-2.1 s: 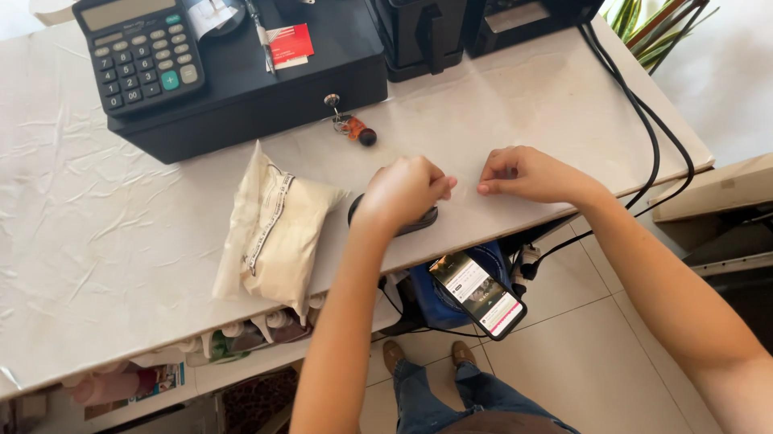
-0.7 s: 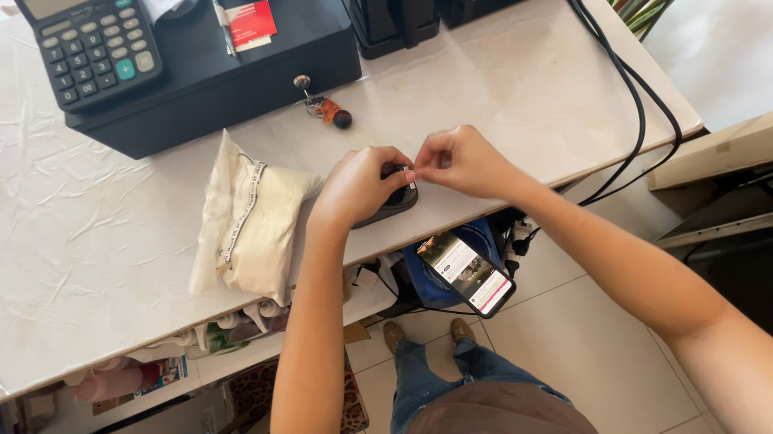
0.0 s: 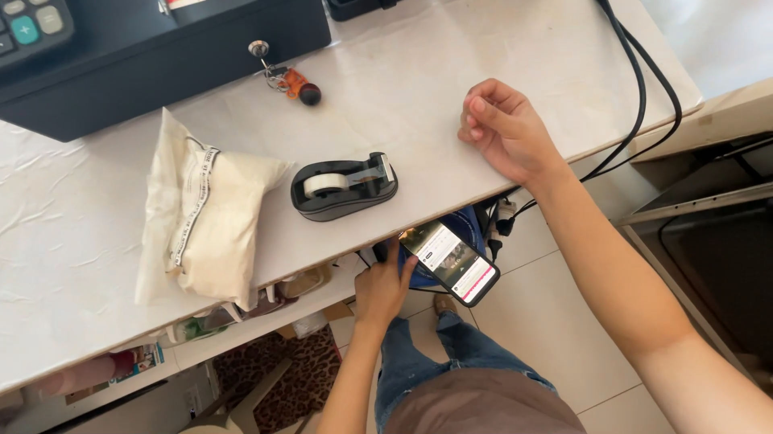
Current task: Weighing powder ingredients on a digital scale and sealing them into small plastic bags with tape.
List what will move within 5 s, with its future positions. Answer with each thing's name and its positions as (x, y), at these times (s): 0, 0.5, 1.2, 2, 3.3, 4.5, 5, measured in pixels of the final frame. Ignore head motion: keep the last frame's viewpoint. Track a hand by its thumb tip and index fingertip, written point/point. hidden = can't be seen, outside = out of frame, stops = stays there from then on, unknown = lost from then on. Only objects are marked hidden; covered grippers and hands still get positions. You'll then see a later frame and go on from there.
powder bag with printed stripe: (208, 217) (208, 217) (208, 217) (208, 217) (217, 215) (232, 241) (237, 233)
left hand: (416, 258)/(397, 237) (449, 293)/(443, 264) (434, 292)/(422, 260) (435, 291)/(427, 264) (270, 240)/(165, 249) (233, 281)/(207, 279) (236, 279)/(203, 273)
right hand: (473, 98)/(470, 97) (466, 99)/(465, 100) (465, 102)/(465, 102) (460, 100)/(460, 100) (487, 95)/(486, 92) (223, 264)/(219, 263) (234, 260)/(225, 213)

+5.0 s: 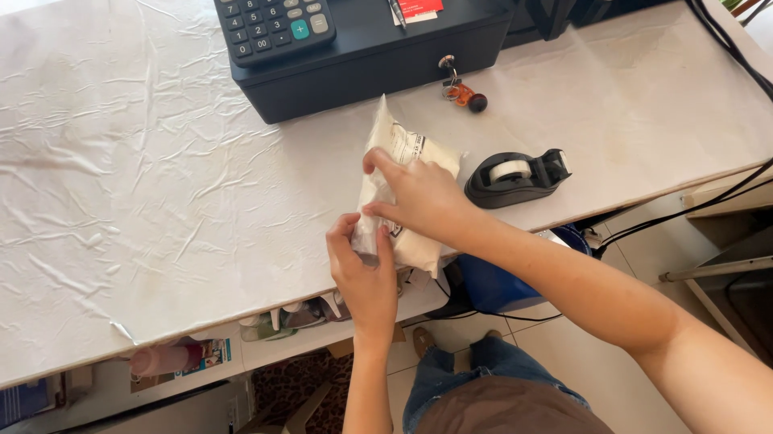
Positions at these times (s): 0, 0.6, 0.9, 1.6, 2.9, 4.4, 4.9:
powder bag with printed stripe: (405, 181) (395, 188) (398, 190) (371, 247) (358, 280) outside outside
black tape dispenser: (517, 178) (517, 178) (517, 178) (517, 178) (414, 112) hidden hidden
left hand: (386, 226)/(358, 214) (378, 227)/(363, 204) (379, 227)/(364, 202) (337, 235)/(320, 225) (365, 261)/(317, 269) outside outside
right hand: (371, 215)/(374, 171) (406, 210)/(415, 147) (425, 213)/(419, 171) (475, 245)/(474, 179) (406, 141)/(436, 103) outside outside

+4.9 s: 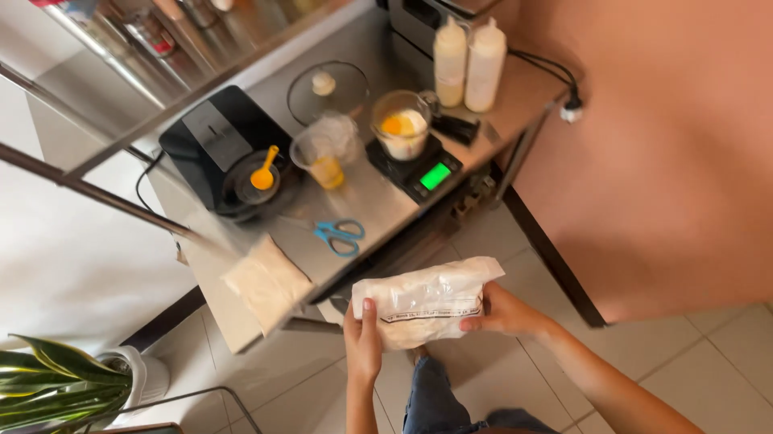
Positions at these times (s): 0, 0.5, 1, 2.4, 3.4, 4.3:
powder bag with printed stripe: (425, 304) (328, 192) (221, 224) outside outside outside
left hand: (366, 302)/(377, 294) (282, 197)/(296, 198) (180, 256)/(179, 260) outside outside outside
right hand: (465, 332)/(453, 295) (351, 178)/(333, 161) (218, 195)/(203, 202) outside outside outside

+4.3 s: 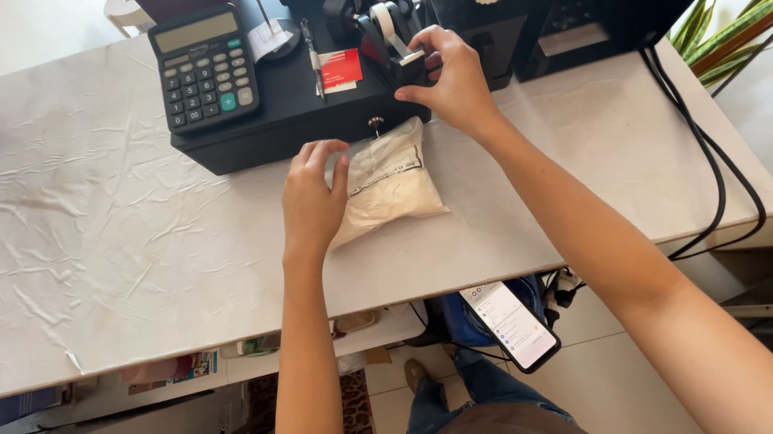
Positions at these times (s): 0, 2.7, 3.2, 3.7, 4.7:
powder bag with printed stripe: (384, 183) (398, 210) (401, 198) (405, 197) (336, 212)
black tape dispenser: (394, 43) (445, 191) (445, 191) (445, 191) (474, 178)
left hand: (344, 160)/(345, 151) (385, 208)/(375, 175) (389, 194)/(374, 167) (383, 201)/(371, 179) (312, 227)/(300, 199)

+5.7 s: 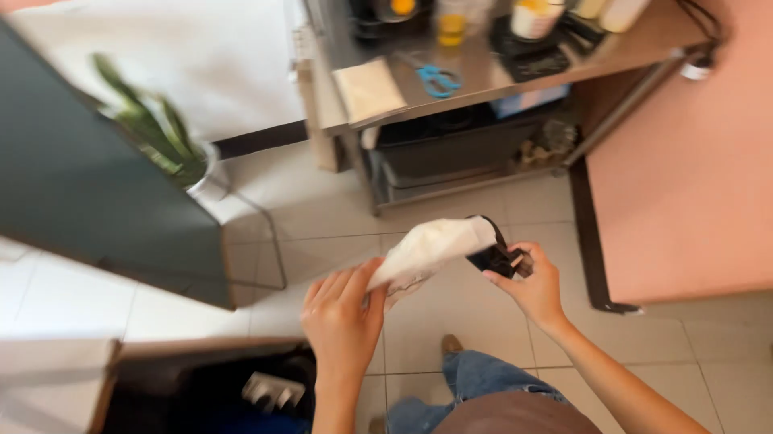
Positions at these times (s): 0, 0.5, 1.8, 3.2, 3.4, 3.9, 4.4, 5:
powder bag with printed stripe: (423, 257) (453, 71) (416, 58) stops
black tape dispenser: (498, 251) (511, 105) (490, 47) (479, 51) stops
left hand: (380, 285)/(377, 260) (443, 65)/(432, 61) (496, 11)/(501, 14) (498, 86)/(496, 92) (498, 87)/(498, 92) (495, 93)/(491, 96) (484, 90)/(488, 83) (481, 96)/(487, 85)
right hand: (490, 278)/(511, 251) (504, 117)/(532, 103) (505, 64)/(508, 67) (493, 71)/(492, 75) (492, 77)/(493, 78) (492, 75)/(492, 75) (494, 66)/(494, 66) (495, 65)/(496, 63)

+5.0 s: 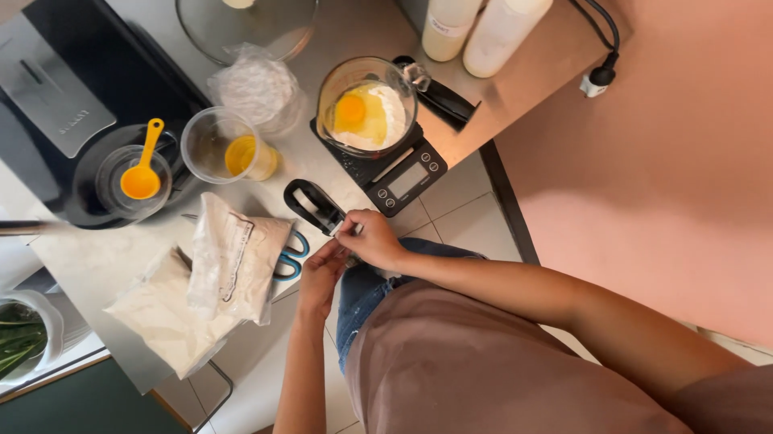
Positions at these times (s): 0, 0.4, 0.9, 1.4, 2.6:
left hand: (340, 262)/(342, 238) (335, 268)/(332, 245) (331, 254)/(332, 246) (320, 261)/(316, 253) (324, 263)/(316, 252)
right hand: (335, 239)/(336, 235) (339, 245)/(340, 239) (334, 247)/(337, 247) (320, 253)/(321, 253) (321, 255)/(320, 258)

